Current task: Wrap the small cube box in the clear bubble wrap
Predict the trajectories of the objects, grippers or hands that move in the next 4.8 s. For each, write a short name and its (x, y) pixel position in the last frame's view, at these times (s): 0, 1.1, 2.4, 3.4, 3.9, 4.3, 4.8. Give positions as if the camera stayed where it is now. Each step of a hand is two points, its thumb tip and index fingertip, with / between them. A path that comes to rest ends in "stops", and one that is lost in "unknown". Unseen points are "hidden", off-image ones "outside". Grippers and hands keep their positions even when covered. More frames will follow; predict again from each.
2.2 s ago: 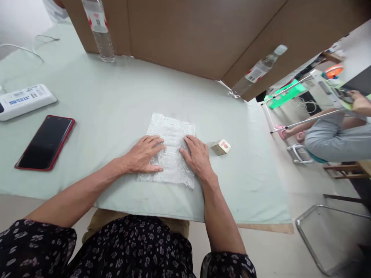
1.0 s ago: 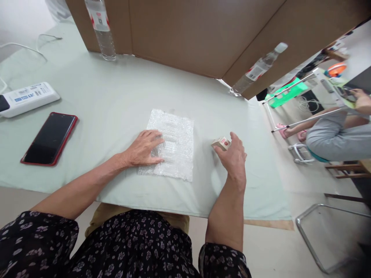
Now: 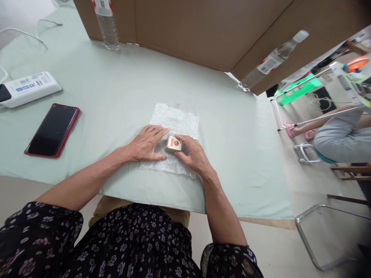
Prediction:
clear bubble wrap sheet: (172, 141) (172, 141) (174, 128) (177, 132) stops
left hand: (165, 157)/(171, 131) (165, 157)/(171, 133) (171, 142)/(167, 143) (169, 139)/(165, 143) (168, 139)/(164, 143) (169, 137)/(160, 141) (161, 136)/(158, 139)
right hand: (176, 151)/(172, 136) (176, 149)/(175, 132) (180, 142)/(180, 144) (181, 141)/(179, 142) (176, 148)/(173, 146) (174, 148)/(172, 145) (173, 148)/(169, 141)

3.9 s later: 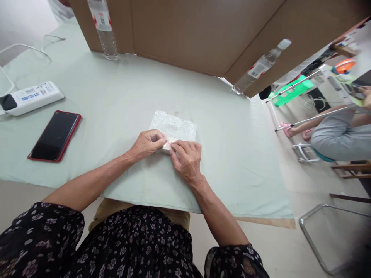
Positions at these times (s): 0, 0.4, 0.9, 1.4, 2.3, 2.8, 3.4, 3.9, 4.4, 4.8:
small cream cube box with red logo: (168, 147) (167, 146) (166, 145) (166, 145) (167, 146) (166, 145) (170, 148) (172, 146) (175, 149) (175, 150)
clear bubble wrap sheet: (173, 133) (173, 133) (173, 133) (173, 133) (173, 133) (177, 135) (182, 135) (182, 139) stops
left hand: (166, 141)/(161, 145) (166, 140)/(158, 143) (159, 139)/(156, 141) (159, 140)/(156, 143) (155, 142)/(148, 136) (161, 141)/(157, 140) (168, 145)/(169, 145) (169, 145)/(172, 142) (171, 148)/(174, 145) (171, 148)/(174, 146)
right hand: (173, 149)/(171, 148) (171, 150)/(169, 147) (170, 150)/(166, 143) (170, 150)/(164, 142) (170, 149)/(165, 143) (171, 150)/(165, 142) (169, 151)/(168, 146) (194, 147)/(194, 142) (187, 149)/(195, 139) (183, 148)/(189, 134)

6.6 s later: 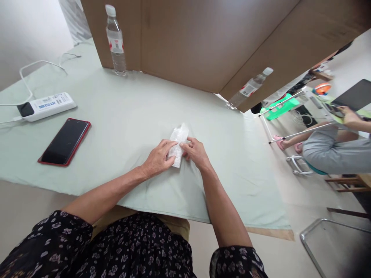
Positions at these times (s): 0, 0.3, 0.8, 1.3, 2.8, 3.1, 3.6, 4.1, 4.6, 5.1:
small cream cube box with red logo: (175, 157) (176, 157) (175, 158) (175, 158) (175, 159) (174, 159) (172, 159) (170, 162) (170, 166) (172, 163)
clear bubble wrap sheet: (178, 146) (177, 147) (179, 149) (179, 149) (176, 156) (175, 155) (174, 156) (172, 159) stops
left hand: (172, 157)/(178, 144) (172, 157)/(180, 152) (173, 156)/(179, 153) (171, 156)/(171, 154) (173, 160)/(173, 156) (172, 158)/(169, 157) (175, 159)/(173, 156) (174, 158)/(170, 156) (174, 163)/(174, 160) (177, 156)/(175, 157)
right hand: (179, 144)/(181, 138) (178, 142)/(180, 140) (178, 137)/(178, 136) (179, 143)/(177, 139) (178, 152)/(176, 151) (177, 157)/(175, 151) (171, 163)/(173, 152) (171, 161)/(171, 154) (178, 154)/(175, 152) (178, 153)/(176, 155)

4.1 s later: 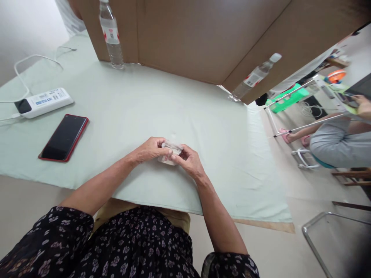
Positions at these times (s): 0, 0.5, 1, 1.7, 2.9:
right hand: (170, 156)/(171, 148) (177, 148)/(175, 147) (178, 148)/(176, 149) (177, 151)/(172, 151) (172, 157)/(167, 156)

